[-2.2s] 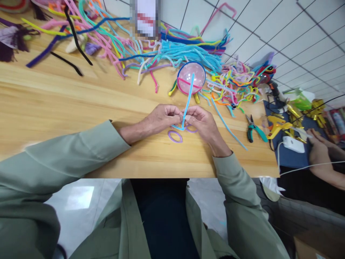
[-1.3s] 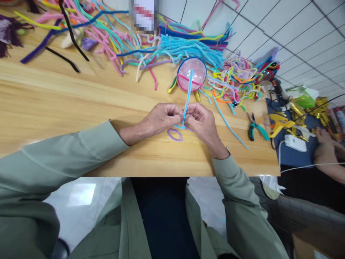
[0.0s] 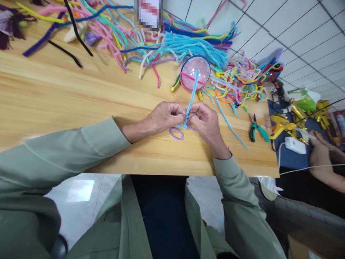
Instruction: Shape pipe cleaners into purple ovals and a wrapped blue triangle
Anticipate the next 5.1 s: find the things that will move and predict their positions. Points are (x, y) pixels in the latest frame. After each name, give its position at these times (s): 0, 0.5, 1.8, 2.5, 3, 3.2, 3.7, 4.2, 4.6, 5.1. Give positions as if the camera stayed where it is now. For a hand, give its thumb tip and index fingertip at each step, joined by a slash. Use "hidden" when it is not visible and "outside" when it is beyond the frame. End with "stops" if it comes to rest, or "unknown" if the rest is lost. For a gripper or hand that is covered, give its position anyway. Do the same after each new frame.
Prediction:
bent light blue pipe cleaner: (190, 106) (190, 107) (189, 111) (188, 115) (187, 119) (187, 120) stops
left hand: (183, 120)/(183, 120) (184, 119)/(184, 121) (184, 120)/(185, 121) (183, 120)/(183, 121) (184, 116)/(181, 116) (185, 115)/(181, 117) (185, 115)/(182, 116) (187, 114)/(185, 114) (187, 113)/(185, 114) (190, 114)/(185, 115)
right hand: (187, 117)/(187, 113) (187, 117)/(187, 113) (189, 111)/(191, 116) (192, 115)/(189, 118) (188, 120)/(183, 121) (189, 120)/(183, 121) (187, 121)/(185, 121) (182, 117)/(190, 119) stops

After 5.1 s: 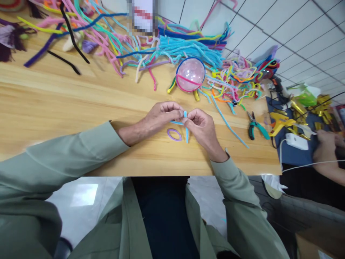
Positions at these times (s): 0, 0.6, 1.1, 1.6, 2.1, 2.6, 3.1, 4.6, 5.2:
bent light blue pipe cleaner: (185, 122) (186, 123) (186, 124) (186, 123) (185, 125) (184, 126) (184, 125) (184, 118) (182, 114)
left hand: (186, 115)/(182, 116) (187, 115)/(182, 117) (190, 116)/(184, 117) (190, 116)/(183, 116) (181, 118)/(183, 118) (179, 117)/(183, 118) (178, 117)/(181, 117) (186, 103)/(177, 111) (188, 103)/(178, 111)

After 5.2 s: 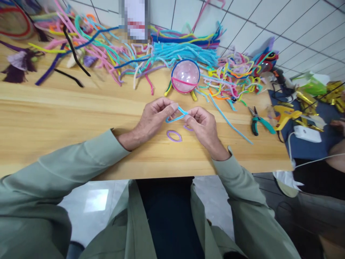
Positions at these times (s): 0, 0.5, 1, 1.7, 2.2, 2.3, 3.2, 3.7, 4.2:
bent light blue pipe cleaner: (179, 115) (180, 117) (181, 121) (182, 115) (185, 115) (185, 116) (187, 117) (191, 119) (192, 119)
left hand: (182, 104)/(175, 113) (188, 117)/(177, 119) (189, 122)/(181, 117) (182, 113)/(177, 117) (187, 112)/(179, 116) (187, 112)/(180, 116) (188, 113)/(182, 115) (189, 111)/(182, 113) (191, 111)/(182, 115)
right hand: (182, 116)/(186, 118) (181, 116)/(187, 120) (186, 119)/(188, 121) (187, 110)/(189, 111) (181, 109)/(184, 113) (182, 109)/(185, 113) (193, 109)/(186, 106) (187, 112)/(181, 108) (186, 115)/(181, 109)

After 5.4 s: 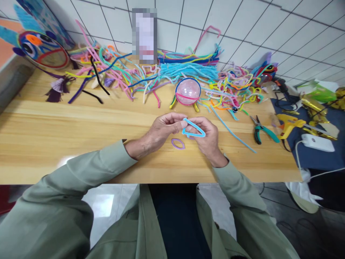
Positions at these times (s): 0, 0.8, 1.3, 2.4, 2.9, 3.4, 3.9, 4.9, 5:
bent light blue pipe cleaner: (192, 128) (190, 121) (192, 121) (189, 121) (189, 119) (188, 124) (187, 118) (184, 117) (184, 118)
left hand: (189, 124)/(185, 122) (188, 118)/(181, 120) (186, 115)/(180, 121) (187, 119)/(176, 127) (188, 122)/(178, 127) (188, 128)/(179, 132) (189, 126)/(180, 130) (186, 121)/(176, 129) (185, 123)/(176, 129)
right hand: (184, 128)/(186, 123) (183, 129)/(184, 125) (182, 127)/(186, 129) (181, 127)/(186, 131) (182, 125)/(189, 132) (197, 113)/(193, 122) (183, 123)/(189, 129) (183, 126)/(181, 126) (183, 126)/(181, 127)

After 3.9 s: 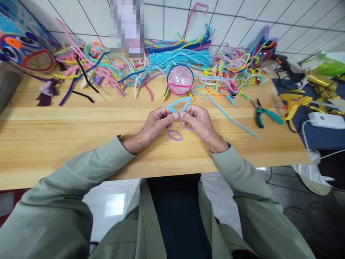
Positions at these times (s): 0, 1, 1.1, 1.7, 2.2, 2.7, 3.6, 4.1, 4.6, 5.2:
left hand: (182, 114)/(174, 120) (178, 110)/(170, 120) (178, 111)/(170, 120) (181, 114)/(173, 122) (178, 115)/(174, 122) (179, 117)/(175, 123) (178, 112)/(174, 120) (178, 111)/(173, 118) (178, 113)/(170, 120) (175, 106)/(168, 115)
right hand: (176, 112)/(184, 119) (176, 116)/(175, 116) (177, 116)/(175, 117) (173, 116)/(179, 118) (173, 118)/(182, 119) (174, 118)/(182, 119) (174, 116)/(180, 120) stops

